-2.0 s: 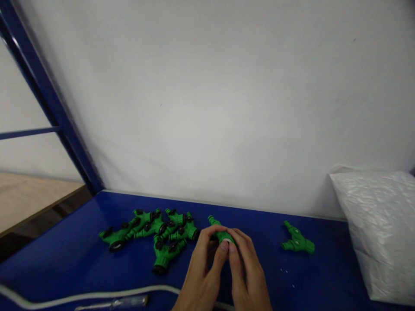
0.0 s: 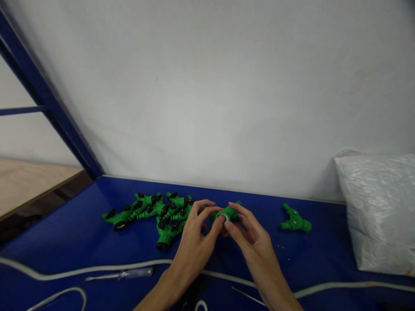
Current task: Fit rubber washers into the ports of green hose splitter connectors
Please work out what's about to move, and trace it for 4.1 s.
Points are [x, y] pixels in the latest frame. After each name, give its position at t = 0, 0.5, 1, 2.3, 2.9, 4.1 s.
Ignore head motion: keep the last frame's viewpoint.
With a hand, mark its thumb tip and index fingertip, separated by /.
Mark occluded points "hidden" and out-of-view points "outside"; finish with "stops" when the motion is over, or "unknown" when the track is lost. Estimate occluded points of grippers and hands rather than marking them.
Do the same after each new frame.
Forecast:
green Y-shaped hose splitter: [228, 213] [227, 214] [225, 211] [229, 220] [229, 226] [211, 200]
large white rubber washer: [225, 219] [224, 220] [222, 220] [227, 223] [227, 233] [211, 202]
left hand: [222, 215]/[224, 213] [223, 216]/[225, 215] [225, 217]/[225, 214] [225, 222]/[222, 222] [229, 231]/[229, 222] [214, 207]/[218, 206]
right hand: [228, 222]/[228, 205] [228, 223]/[228, 208] [225, 226]/[229, 203] [233, 226]/[233, 209] [238, 227]/[225, 211] [228, 232]/[225, 230]

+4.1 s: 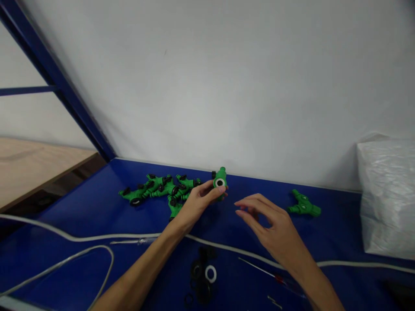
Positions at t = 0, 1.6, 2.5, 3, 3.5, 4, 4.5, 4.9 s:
green Y-shaped hose splitter: [220, 181] hidden [223, 206] [220, 208] [216, 203] [222, 208] stops
black threaded adapter ring: [204, 295] [239, 200] [234, 210] [231, 206] [232, 206] [234, 212] [231, 213] [230, 213]
right hand: [238, 210]/[234, 208] [242, 209]/[239, 193] [230, 213]/[234, 209] [233, 214]/[226, 202] [227, 216]/[229, 198] [225, 217]/[226, 202] [224, 222]/[226, 207] [225, 219]/[229, 212]

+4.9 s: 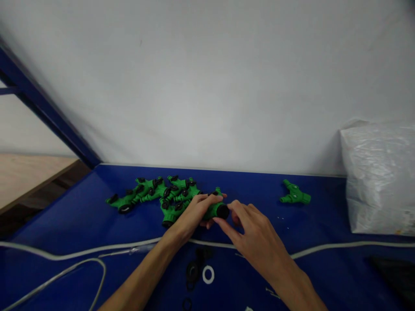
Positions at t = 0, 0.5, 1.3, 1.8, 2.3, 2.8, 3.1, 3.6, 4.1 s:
green Y-shaped hose splitter: [214, 208] [212, 208] [213, 211] [218, 206] [215, 214] [219, 211] [221, 204] [219, 198] [214, 213]
left hand: [221, 196]/[226, 200] [219, 195]/[226, 201] [221, 197]/[222, 213] [224, 195]/[231, 199] [225, 201]/[223, 215] [232, 204]/[225, 214] [231, 199]/[235, 200] [228, 196]/[229, 188] [226, 202]/[222, 216]
right hand: [218, 218]/[222, 210] [221, 219]/[215, 202] [219, 220]/[219, 206] [220, 215]/[224, 210] [218, 222]/[220, 207] [221, 218]/[225, 216] [221, 214]/[229, 221] [223, 211]/[232, 225] [217, 221]/[224, 217]

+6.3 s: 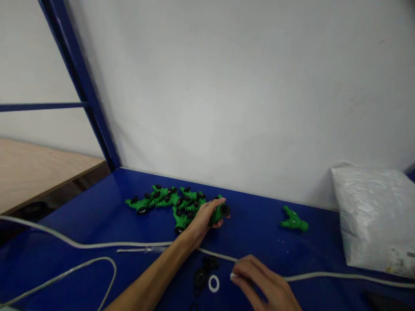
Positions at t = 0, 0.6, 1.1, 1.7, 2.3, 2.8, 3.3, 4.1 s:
green Y-shaped hose splitter: [218, 213] [226, 217] [229, 214] [237, 205] [232, 205] [232, 207] [231, 204] [232, 202]
black threaded adapter ring: [224, 211] [232, 220] [231, 218] [238, 212] [235, 215] [234, 217] [232, 214] [233, 210]
left hand: [224, 197]/[228, 205] [233, 204]/[231, 217] [231, 201]/[229, 220] [235, 213]/[230, 199] [234, 217]/[229, 200] [233, 219]/[229, 202] [231, 215]/[227, 199] [235, 210]/[229, 196]

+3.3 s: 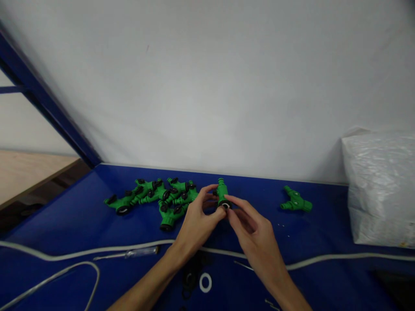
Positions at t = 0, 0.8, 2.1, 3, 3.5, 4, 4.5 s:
black threaded adapter ring: [224, 206] [225, 201] [223, 202] [228, 199] [229, 204] [235, 193] [233, 204]
small white rubber washer: [225, 206] [225, 203] hidden [228, 199] [229, 204] [235, 193] [233, 204]
left hand: [224, 207]/[219, 188] [227, 201]/[221, 185] [223, 201]/[216, 182] [221, 196]/[218, 190] [216, 192]/[217, 196] [227, 202]/[227, 188] [231, 210]/[230, 191]
right hand: [227, 210]/[223, 199] [230, 207]/[226, 195] [228, 208]/[226, 196] [231, 206]/[231, 193] [227, 209]/[226, 193] [234, 205]/[234, 190] [232, 205]/[228, 191]

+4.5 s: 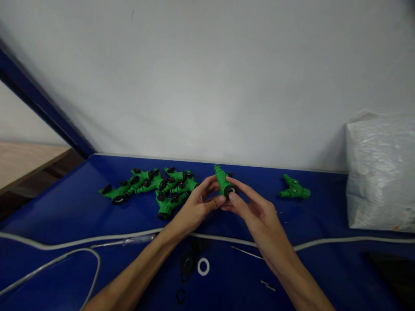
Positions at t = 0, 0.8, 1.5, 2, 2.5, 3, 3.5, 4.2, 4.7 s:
black threaded adapter ring: [231, 192] [231, 193] [227, 199] [227, 199] [223, 194] [222, 195] [224, 194] [229, 198] [232, 195]
small white rubber washer: [231, 192] hidden hidden hidden [223, 194] [223, 196] [225, 194] [229, 199] hidden
left hand: [229, 198]/[228, 179] [230, 196]/[228, 177] [230, 202]/[229, 180] [230, 204]/[229, 180] [229, 196]/[227, 181] [227, 197]/[227, 186] [220, 181]/[223, 185] [220, 186]/[217, 182] [224, 184]/[225, 175]
right hand: [231, 193]/[226, 180] [231, 193]/[227, 181] [230, 198]/[225, 187] [230, 200]/[224, 189] [227, 199]/[223, 185] [227, 199]/[222, 187] [228, 197]/[225, 184] [229, 196]/[228, 188] [231, 193]/[231, 190]

